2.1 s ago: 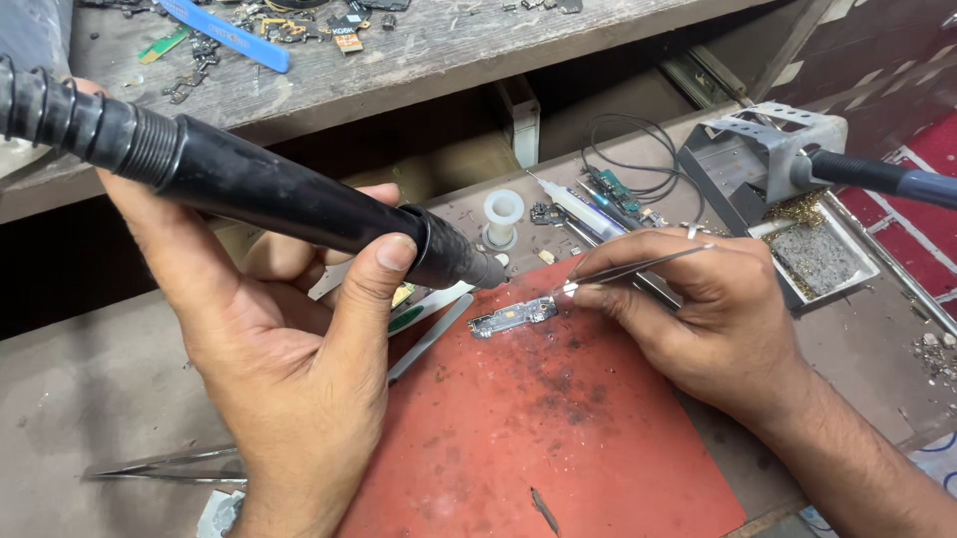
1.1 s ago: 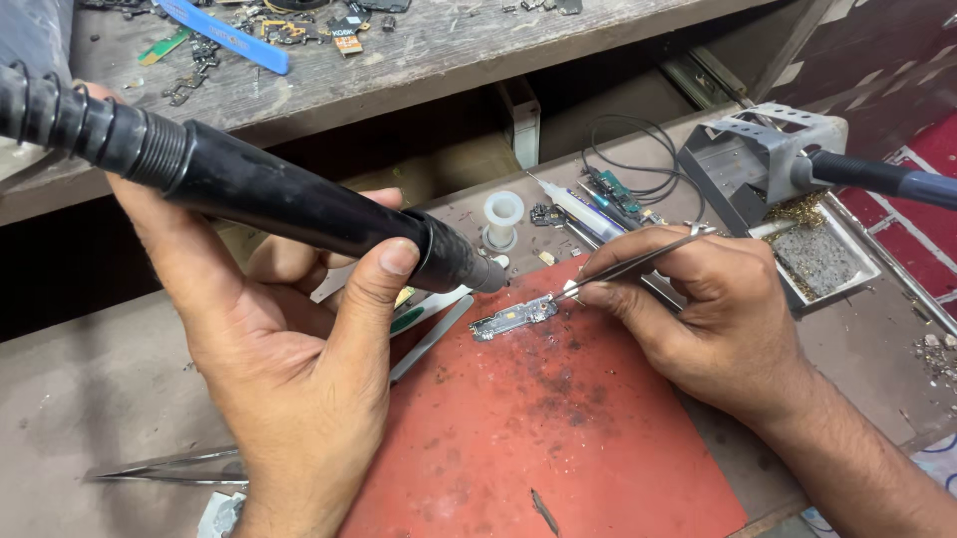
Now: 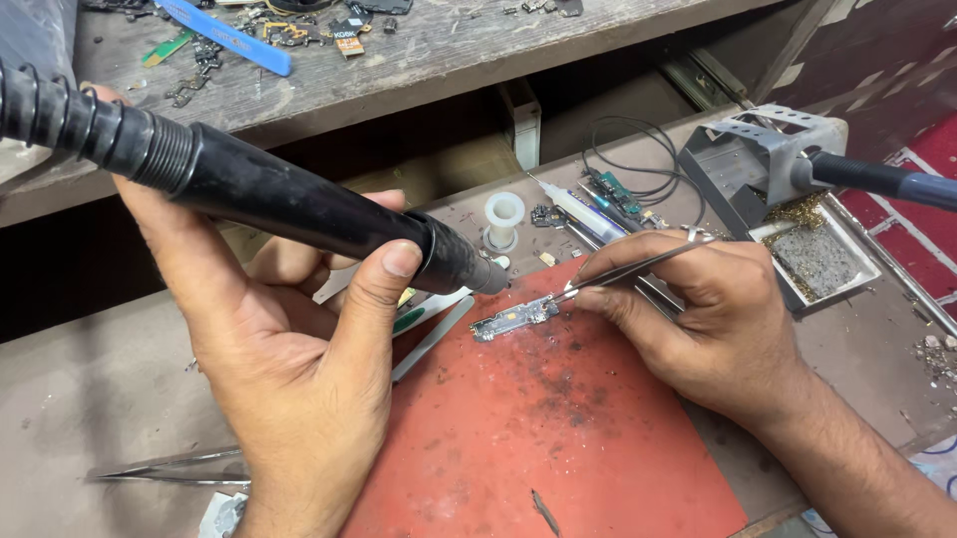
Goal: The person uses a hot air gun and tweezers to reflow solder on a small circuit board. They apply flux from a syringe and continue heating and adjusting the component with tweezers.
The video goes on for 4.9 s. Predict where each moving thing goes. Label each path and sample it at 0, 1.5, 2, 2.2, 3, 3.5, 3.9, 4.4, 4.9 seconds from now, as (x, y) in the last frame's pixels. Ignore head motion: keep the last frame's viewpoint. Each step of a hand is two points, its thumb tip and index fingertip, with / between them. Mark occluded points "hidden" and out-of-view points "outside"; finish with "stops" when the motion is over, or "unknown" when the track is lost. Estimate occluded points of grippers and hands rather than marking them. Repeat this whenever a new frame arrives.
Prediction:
left hand: (403, 246)/(129, 150) (403, 248)/(124, 144) (402, 253)/(132, 152) (403, 252)/(128, 144) (402, 254)/(133, 156) (404, 248)/(123, 142) (403, 249)/(131, 144) (403, 260)/(147, 160) (405, 256)/(135, 150)

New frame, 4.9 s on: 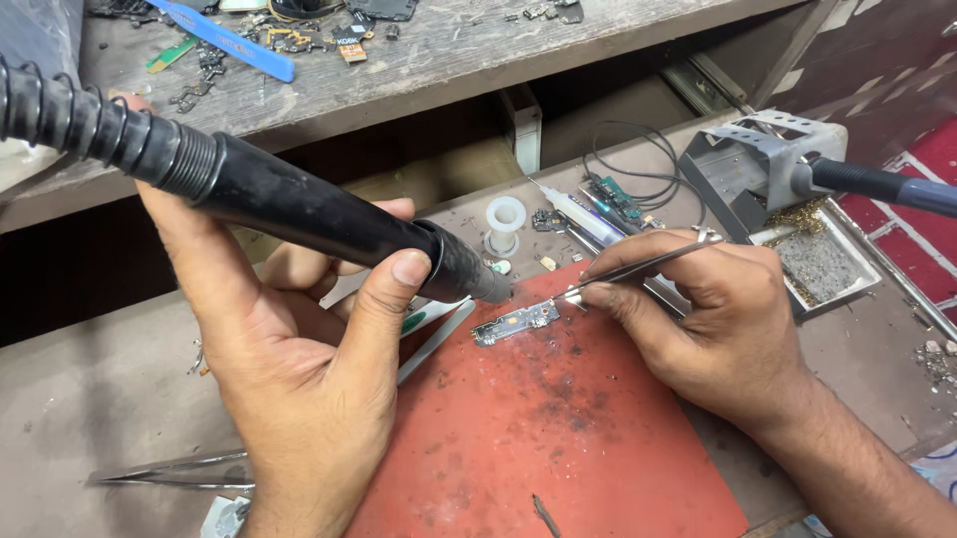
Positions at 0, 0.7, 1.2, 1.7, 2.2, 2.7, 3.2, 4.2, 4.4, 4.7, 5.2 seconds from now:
left hand: (411, 259)/(145, 153) (420, 253)/(151, 145) (408, 260)/(148, 156) (417, 255)/(147, 143) (423, 261)/(160, 153) (420, 260)/(168, 145) (422, 259)/(168, 145) (417, 262)/(160, 143) (424, 257)/(166, 139) (424, 261)/(158, 143) (420, 262)/(157, 145)

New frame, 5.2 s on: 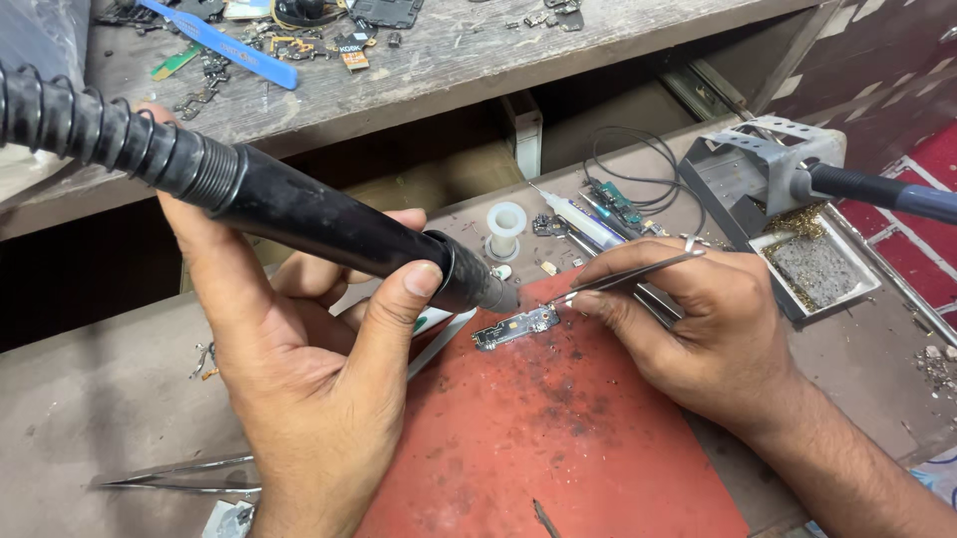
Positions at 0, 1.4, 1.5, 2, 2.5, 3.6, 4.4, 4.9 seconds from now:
thin metal tweezers: (627, 276) (622, 284) (622, 284) (628, 280) (626, 282) (616, 293) (624, 285) (623, 286)
right hand: (586, 297)/(590, 278) (582, 306)/(584, 284) (579, 306)/(584, 284) (593, 304)/(595, 286) (589, 305)/(594, 288) (576, 316)/(580, 294) (589, 307)/(594, 290) (585, 308)/(593, 289)

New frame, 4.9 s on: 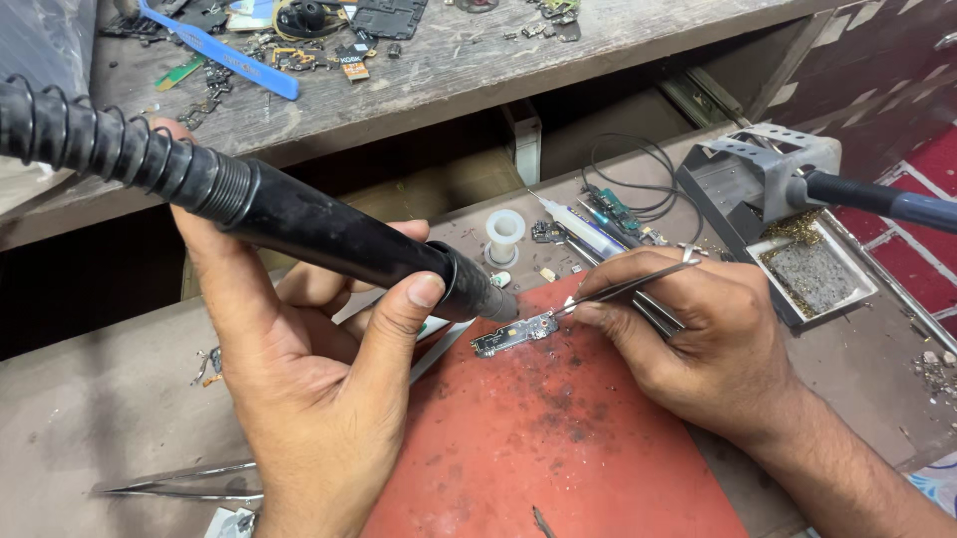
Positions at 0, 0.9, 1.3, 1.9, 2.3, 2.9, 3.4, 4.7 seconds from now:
left hand: (431, 281)/(176, 161) (430, 278)/(176, 155) (428, 280)/(171, 160) (429, 279)/(173, 155) (428, 282)/(177, 161) (430, 285)/(197, 170) (428, 271)/(157, 146) (426, 278)/(167, 165)

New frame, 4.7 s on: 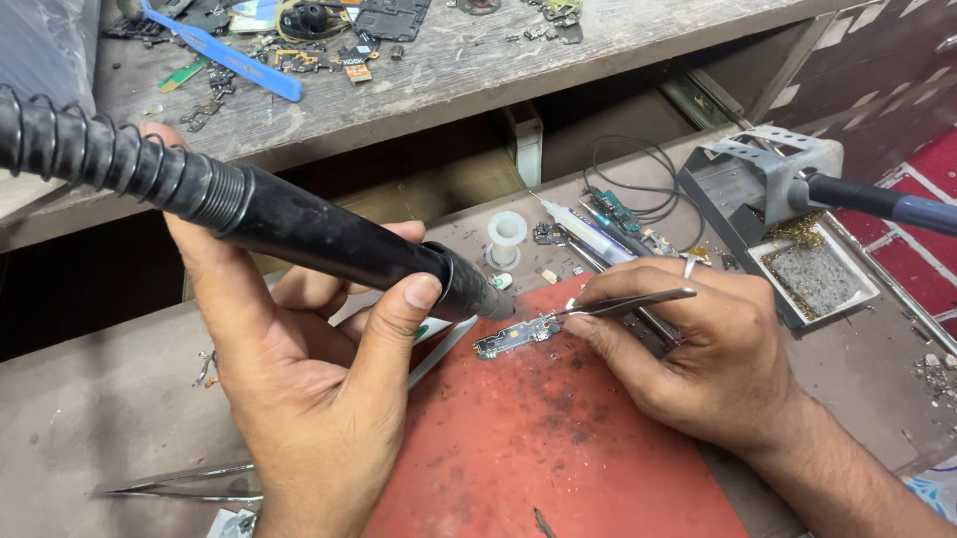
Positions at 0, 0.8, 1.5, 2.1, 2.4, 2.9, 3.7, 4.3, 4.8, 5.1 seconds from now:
thin metal tweezers: (624, 303) (623, 295) (626, 296) (626, 297) (635, 293) (631, 294) (612, 279) (617, 283) (622, 290) (620, 292)
left hand: (424, 281)/(163, 168) (434, 265)/(166, 146) (429, 275)/(179, 158) (429, 278)/(165, 160) (432, 276)/(163, 157) (427, 276)/(171, 162) (432, 276)/(171, 156) (431, 274)/(167, 159) (429, 286)/(171, 168) (432, 277)/(169, 150)
right hand: (581, 324)/(590, 298) (579, 317)/(591, 290) (583, 316)/(593, 293) (586, 318)/(593, 291) (592, 309)/(597, 286) (588, 315)/(597, 288) (572, 305)/(579, 284) (577, 313)/(588, 288) stops

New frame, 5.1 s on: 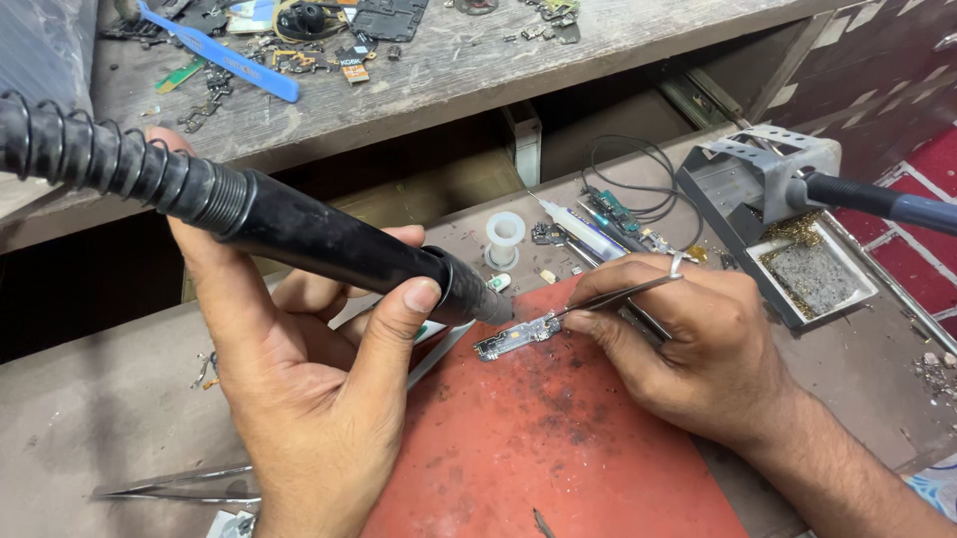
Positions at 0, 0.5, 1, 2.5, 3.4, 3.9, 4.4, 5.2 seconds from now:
left hand: (428, 282)/(163, 157) (426, 284)/(162, 161) (420, 283)/(162, 178) (426, 278)/(157, 169) (427, 280)/(157, 165) (427, 280)/(165, 166) (429, 281)/(164, 171) (428, 277)/(168, 161)

